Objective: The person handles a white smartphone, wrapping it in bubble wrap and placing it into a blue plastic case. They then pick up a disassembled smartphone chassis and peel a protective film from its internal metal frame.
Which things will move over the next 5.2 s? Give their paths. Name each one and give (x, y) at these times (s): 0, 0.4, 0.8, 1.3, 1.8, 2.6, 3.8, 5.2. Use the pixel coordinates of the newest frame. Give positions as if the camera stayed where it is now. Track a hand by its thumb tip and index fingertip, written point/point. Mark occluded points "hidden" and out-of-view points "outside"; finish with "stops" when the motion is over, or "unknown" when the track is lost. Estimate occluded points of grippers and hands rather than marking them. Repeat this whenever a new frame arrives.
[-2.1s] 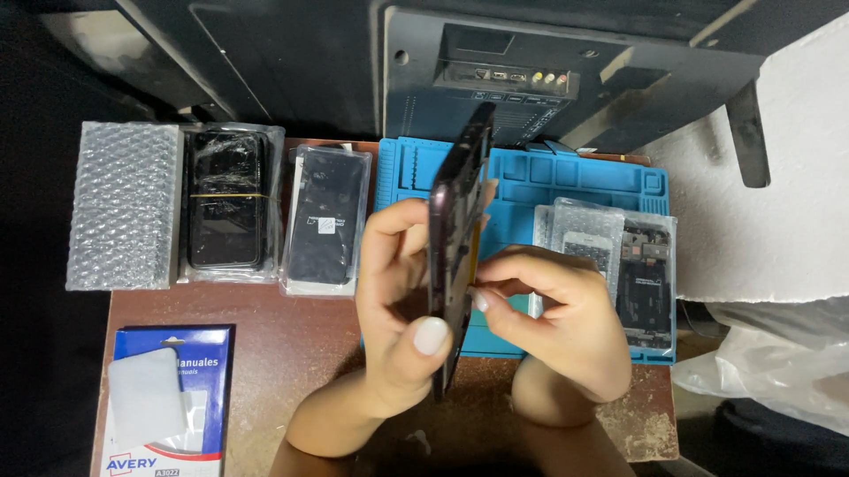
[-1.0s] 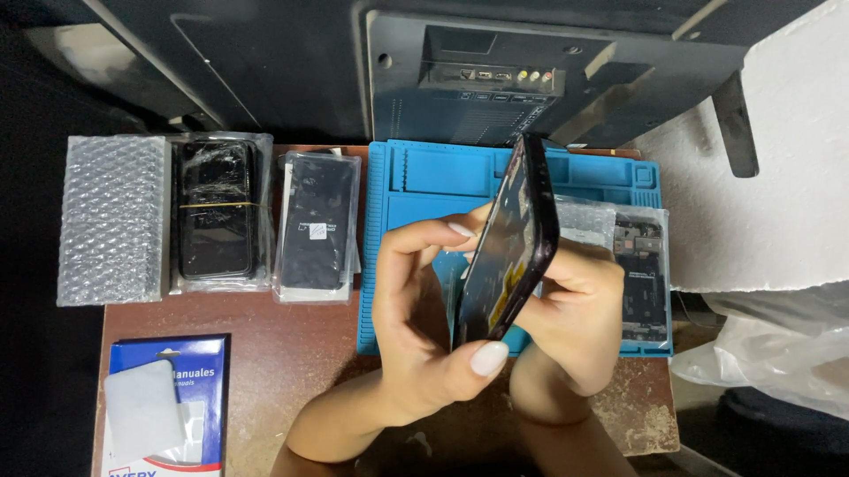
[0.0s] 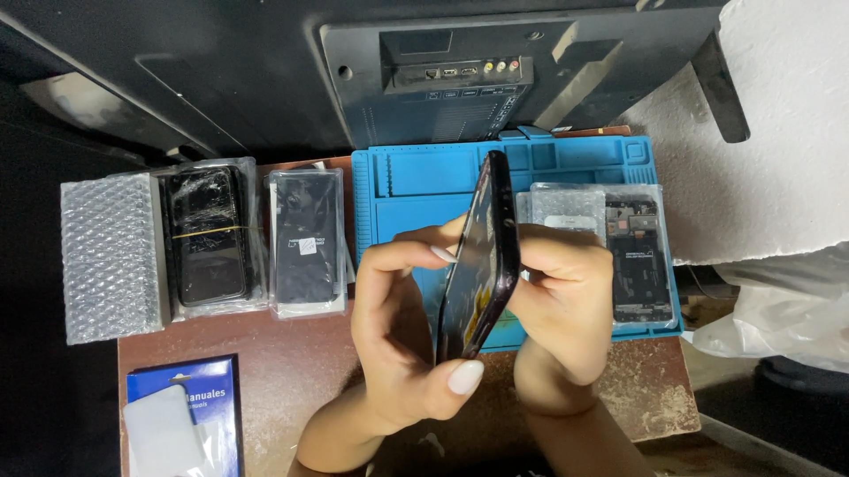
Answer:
disassembled smartphone chassis with dark purple rim: (478, 265) (434, 261) (385, 263) (406, 248) (443, 248) (489, 268) (424, 233) (507, 260)
left hand: (473, 366)/(441, 260) (423, 360)/(407, 252) (370, 353)/(363, 240) (356, 367)/(339, 251) (412, 346)/(388, 244) (478, 368)/(436, 264) (339, 237)/(479, 185) (420, 280)/(443, 225)
right hand: (475, 257)/(460, 253) (461, 280)/(453, 278) (430, 299)/(424, 287) (429, 289)/(422, 292) (444, 259)/(415, 254) (481, 258)/(468, 259) (471, 293)/(460, 285) (544, 262)/(540, 221)

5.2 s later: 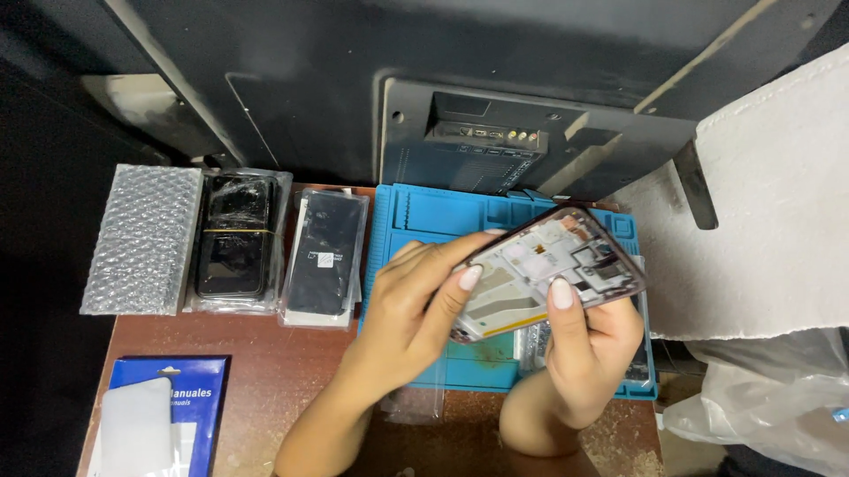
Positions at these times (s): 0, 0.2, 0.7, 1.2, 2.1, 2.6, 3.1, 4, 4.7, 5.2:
disassembled smartphone chassis with dark purple rim: (537, 276) (516, 276) (471, 285) (452, 284) (456, 298) (479, 280) (483, 270) (488, 331) (500, 341) (505, 337)
left hand: (470, 276)/(491, 237) (453, 271)/(476, 239) (431, 272)/(445, 247) (419, 270)/(426, 249) (429, 285)/(419, 267) (410, 291)/(411, 246) (430, 308)/(429, 281) (465, 312)/(414, 328) (481, 316)/(451, 327) (481, 323)/(476, 321)
right hand: (564, 284)/(562, 253) (563, 284)/(556, 276) (587, 276)/(564, 320) (545, 284)/(521, 269) (528, 289)/(529, 266) (575, 270)/(566, 257) (588, 270)/(585, 247) (509, 313)/(521, 277) (525, 320)/(543, 306) (530, 335)/(553, 317)

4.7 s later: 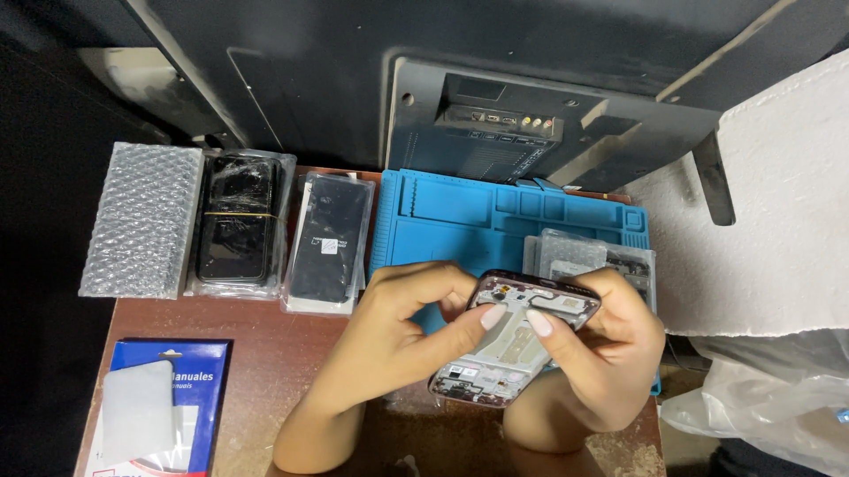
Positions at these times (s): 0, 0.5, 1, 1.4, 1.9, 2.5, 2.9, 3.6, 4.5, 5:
disassembled smartphone chassis with dark purple rim: (512, 338) (519, 335) (523, 332) (510, 325) (502, 326) (502, 327) (500, 327) (502, 318) (498, 336) (495, 334)
left hand: (496, 314)/(463, 323) (496, 322)/(490, 319) (504, 329)/(504, 311) (512, 328)/(510, 313) (509, 333)/(506, 307) (510, 334)/(514, 304) (508, 331)/(514, 303) (507, 310)/(512, 298) (499, 319)/(498, 310) (494, 317)/(487, 314)
right hand: (537, 316)/(556, 302) (542, 332)/(567, 315) (547, 330)/(569, 309) (536, 332)/(568, 292) (517, 319)/(513, 295) (515, 321)/(512, 291) (515, 319)/(509, 289) (512, 313)/(508, 295) (534, 339)/(550, 311) (515, 321)/(520, 307)

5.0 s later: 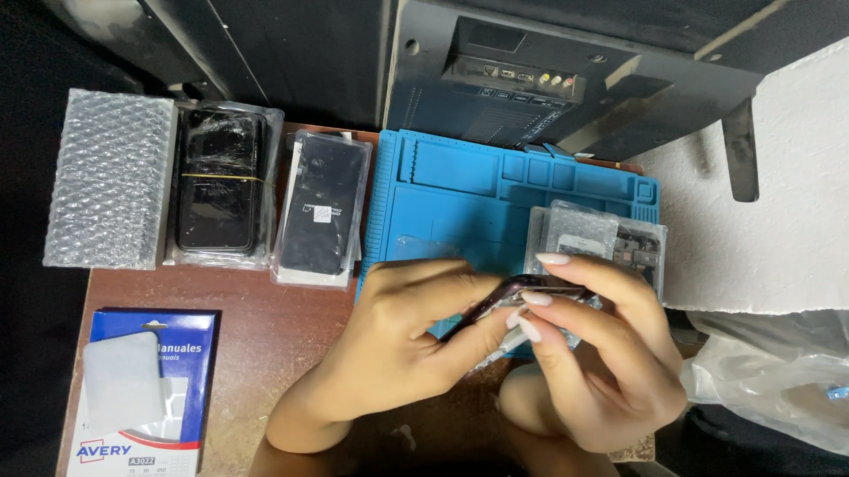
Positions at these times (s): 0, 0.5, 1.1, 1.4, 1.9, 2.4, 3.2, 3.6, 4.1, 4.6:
disassembled smartphone chassis with dark purple rim: (512, 326) (491, 358) (518, 366) (525, 358) (517, 352) (502, 352) (490, 337) (496, 342) (516, 350) (518, 351)
left hand: (514, 309)/(504, 304) (514, 332)/(524, 318) (511, 338)/(547, 300) (535, 337)/(534, 321) (532, 337)/(524, 279) (506, 325)/(510, 286) (506, 339)/(510, 278) (504, 350)/(504, 287) (514, 345)/(507, 284) (523, 353)/(504, 282)
right hand: (534, 311)/(539, 296) (550, 334)/(552, 319) (519, 451)/(550, 265) (519, 442)/(570, 267) (495, 426)/(557, 289) (477, 425)/(541, 313) (487, 394)/(535, 320) (487, 431)/(557, 333) (519, 454)/(558, 309) (518, 464)/(552, 312)

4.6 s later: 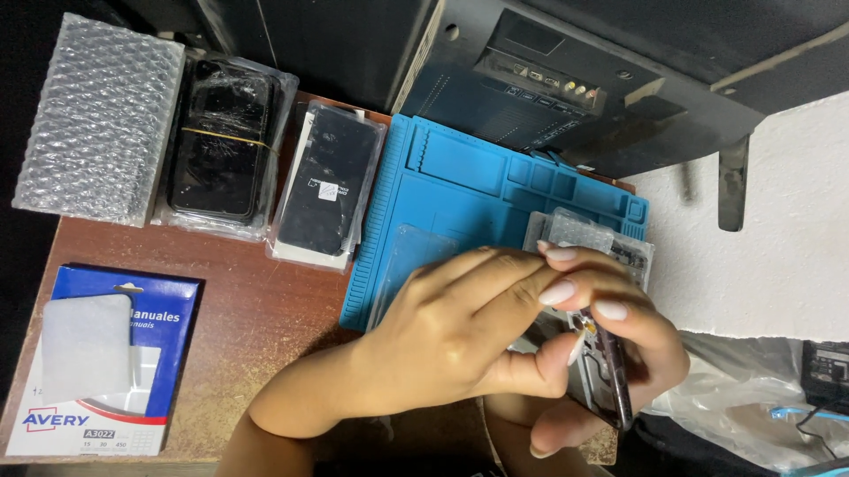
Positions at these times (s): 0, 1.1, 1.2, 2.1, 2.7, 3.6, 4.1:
disassembled smartphone chassis with dark purple rim: (568, 344) (540, 325) (538, 321) (575, 335) (562, 332) (584, 321) (566, 306)
left hand: (585, 346)/(566, 275) (568, 311)/(566, 269) (568, 303)/(565, 263) (564, 310)/(571, 263) (557, 291)/(553, 254) (583, 319)/(600, 277) (571, 307)/(571, 282)
right hand: (545, 456)/(607, 309) (518, 420)/(602, 280) (513, 410)/(591, 271) (543, 428)/(601, 282) (507, 405)/(577, 267) (625, 329)/(607, 282) (605, 303)/(603, 254)

